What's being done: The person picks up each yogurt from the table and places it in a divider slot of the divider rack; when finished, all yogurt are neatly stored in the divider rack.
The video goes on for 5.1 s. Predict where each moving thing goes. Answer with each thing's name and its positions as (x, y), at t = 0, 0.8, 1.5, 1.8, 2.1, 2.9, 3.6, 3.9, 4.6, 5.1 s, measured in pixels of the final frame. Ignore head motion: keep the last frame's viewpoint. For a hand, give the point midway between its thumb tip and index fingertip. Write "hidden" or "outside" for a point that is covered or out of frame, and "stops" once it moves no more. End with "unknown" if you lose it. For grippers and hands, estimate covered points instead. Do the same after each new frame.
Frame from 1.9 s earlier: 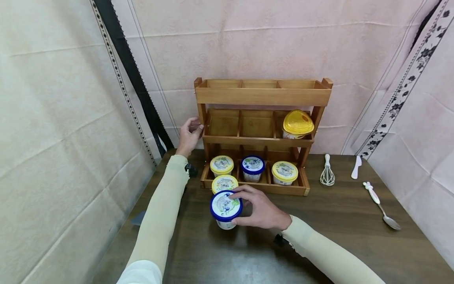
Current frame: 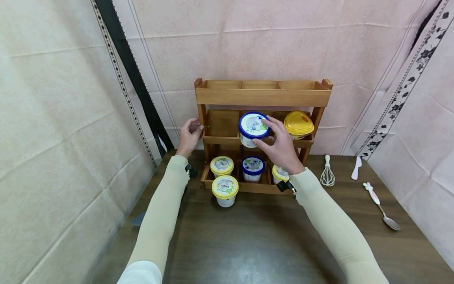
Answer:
yogurt cup with yellow lid: (226, 191) (226, 191) (226, 191) (226, 191) (226, 191) (226, 191) (223, 193) (223, 193) (225, 188) (224, 175)
right hand: (255, 131) (255, 123) (256, 129) (257, 135) (255, 148) (231, 182) (227, 192) (226, 192) (229, 186) (229, 176)

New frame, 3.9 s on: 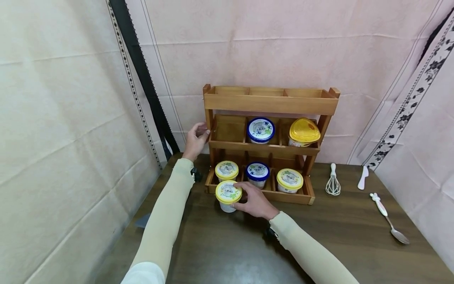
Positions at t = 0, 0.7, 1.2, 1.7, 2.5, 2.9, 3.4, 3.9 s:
yogurt cup with yellow lid: (228, 196) (231, 191) (230, 179) (231, 164) (229, 136) (228, 127) stops
right hand: (231, 196) (233, 190) (234, 180) (234, 165) (232, 138) (229, 128) (226, 128) (225, 131)

